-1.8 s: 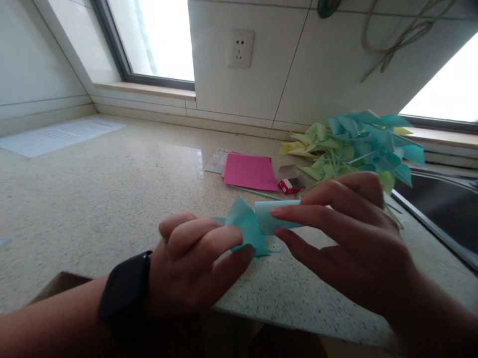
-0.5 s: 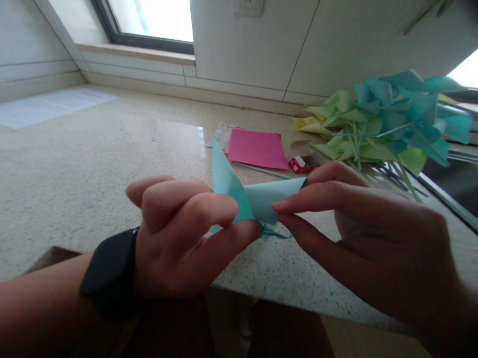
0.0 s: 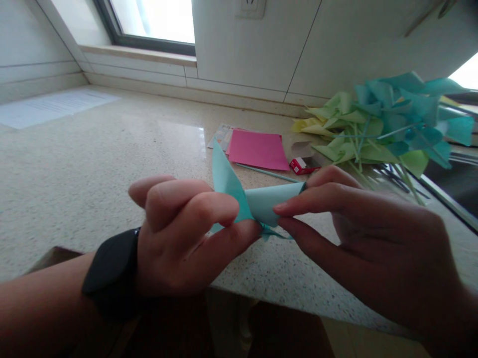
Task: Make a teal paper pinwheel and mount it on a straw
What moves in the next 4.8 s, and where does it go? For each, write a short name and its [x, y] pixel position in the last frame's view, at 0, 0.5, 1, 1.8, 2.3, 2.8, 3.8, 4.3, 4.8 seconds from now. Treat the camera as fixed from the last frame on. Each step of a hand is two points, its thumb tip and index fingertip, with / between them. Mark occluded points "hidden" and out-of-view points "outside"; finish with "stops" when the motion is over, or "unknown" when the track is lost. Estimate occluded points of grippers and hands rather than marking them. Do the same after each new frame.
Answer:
teal paper pinwheel: [252, 204] [250, 203] [249, 201] [255, 197] [255, 199] [275, 204] [288, 198] [289, 198] [302, 198]
left hand: [239, 222]/[245, 225] [243, 220]/[247, 226] [247, 217]/[250, 220] [256, 218]/[245, 219] [253, 221]/[241, 218] [255, 232]/[251, 224] [251, 231]/[261, 213] [262, 234]/[269, 196] [258, 231]/[269, 204]
right hand: [284, 219]/[279, 219] [273, 239]/[273, 213] [277, 221]/[274, 209] [277, 221]/[303, 187] [274, 216]/[306, 176] [281, 221]/[286, 208] [289, 209]/[283, 207] unknown

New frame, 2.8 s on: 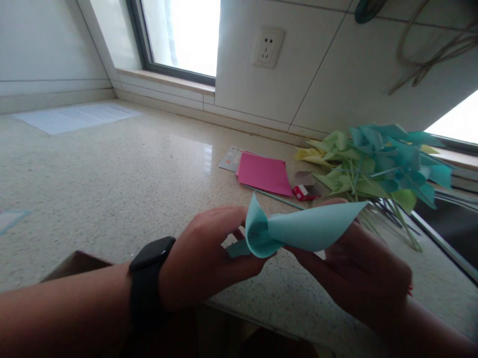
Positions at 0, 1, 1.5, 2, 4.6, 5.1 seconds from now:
teal paper pinwheel: [284, 230] [296, 227] [298, 227] [308, 228] [338, 297] [342, 301]
left hand: [265, 254]/[262, 246] [262, 253]/[273, 238] [275, 257]/[281, 223] [271, 254]/[281, 231] [275, 333]/outside [269, 329]/[327, 356]
right hand: [288, 245]/[294, 235] [296, 235]/[293, 234] unknown

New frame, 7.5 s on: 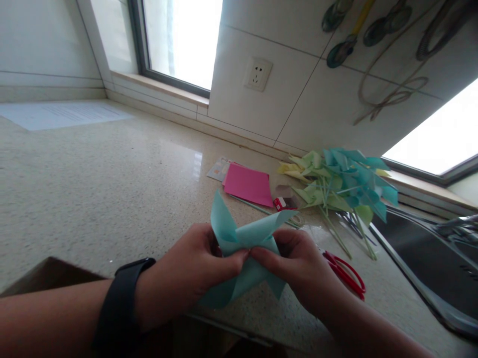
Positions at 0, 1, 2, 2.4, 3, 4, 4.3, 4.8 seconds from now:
teal paper pinwheel: [246, 247] [252, 238] [334, 184] [330, 185] [331, 183] [329, 187] [327, 187] [332, 187]
light teal straw: [254, 207] [254, 207] [254, 207] [280, 219] [264, 226] [252, 241] [248, 243] [255, 238]
left hand: [252, 258]/[250, 259] [254, 245]/[259, 238] [254, 238]/[265, 233] [279, 225]/[282, 214] [269, 236]/[271, 237] [254, 255]/[252, 250] [249, 243]/[247, 249] [247, 239]/[249, 243]
right hand: [245, 253]/[252, 261] [254, 237]/[252, 239] [324, 192]/[324, 194] [324, 192]/[322, 198] [324, 192]/[322, 196] [316, 194]/[316, 194] [316, 194]/[317, 200] [318, 194]/[323, 207]

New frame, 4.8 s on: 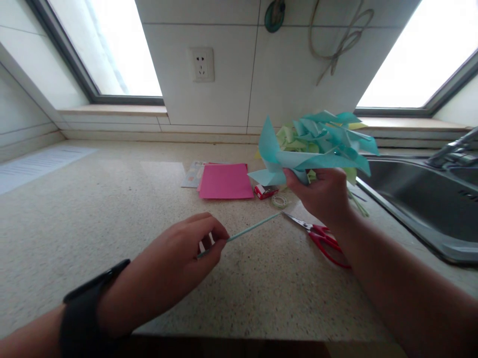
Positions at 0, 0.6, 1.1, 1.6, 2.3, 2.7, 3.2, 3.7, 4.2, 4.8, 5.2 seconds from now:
light teal straw: [233, 238] [224, 245] [222, 238] [214, 232] [216, 229] [215, 231] [215, 221] [225, 210] [201, 219] [211, 223] [211, 204]
left hand: [220, 243]/[224, 245] [227, 240]/[228, 252] [225, 232]/[226, 243] [214, 218]/[218, 220] [216, 218]/[217, 221] [214, 218]/[215, 219] [213, 214]/[221, 208] [209, 222]/[220, 219] [205, 205]/[209, 202] [213, 217]/[213, 206] [209, 215]/[211, 214]
right hand: [285, 172]/[293, 183] [285, 172]/[289, 181] [283, 173]/[288, 181] [281, 174]/[285, 178] [281, 174]/[283, 176] [280, 175]/[285, 179] [281, 175]/[284, 177] stops

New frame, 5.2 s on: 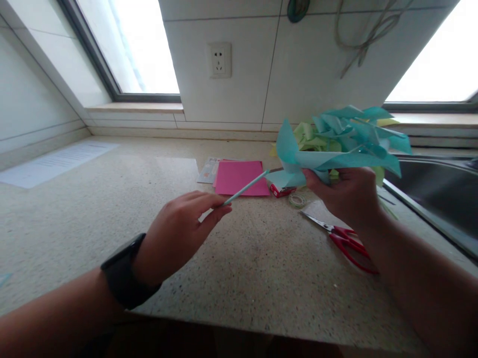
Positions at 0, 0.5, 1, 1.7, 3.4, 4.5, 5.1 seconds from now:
teal paper pinwheel: [315, 161] [338, 145] [311, 203] [272, 243] [270, 251] stops
light teal straw: [228, 201] [232, 206] [225, 194] [259, 220] [262, 231] stops
left hand: [230, 211]/[231, 210] [230, 218]/[234, 210] [221, 202]/[232, 193] [225, 229]/[246, 215] unknown
right hand: [305, 173]/[307, 173] [325, 159]/[328, 164] [301, 206]/[302, 204] [283, 234]/[277, 232] [285, 241]/[274, 243] stops

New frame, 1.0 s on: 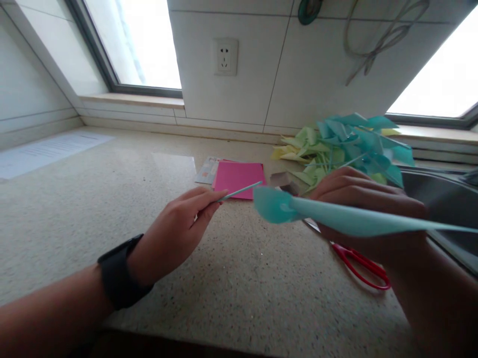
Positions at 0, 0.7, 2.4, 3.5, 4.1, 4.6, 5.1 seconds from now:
teal paper pinwheel: [321, 213] [278, 255] [276, 265] stops
light teal straw: [226, 197] [263, 229] [267, 241] stops
left hand: [221, 206]/[233, 196] [225, 235]/[249, 222] unknown
right hand: [309, 215]/[312, 214] [289, 245]/[283, 243] [295, 256]/[279, 255] [299, 256]/[283, 256] [296, 255]/[281, 258] [293, 258]/[280, 258] [299, 258]/[283, 257]

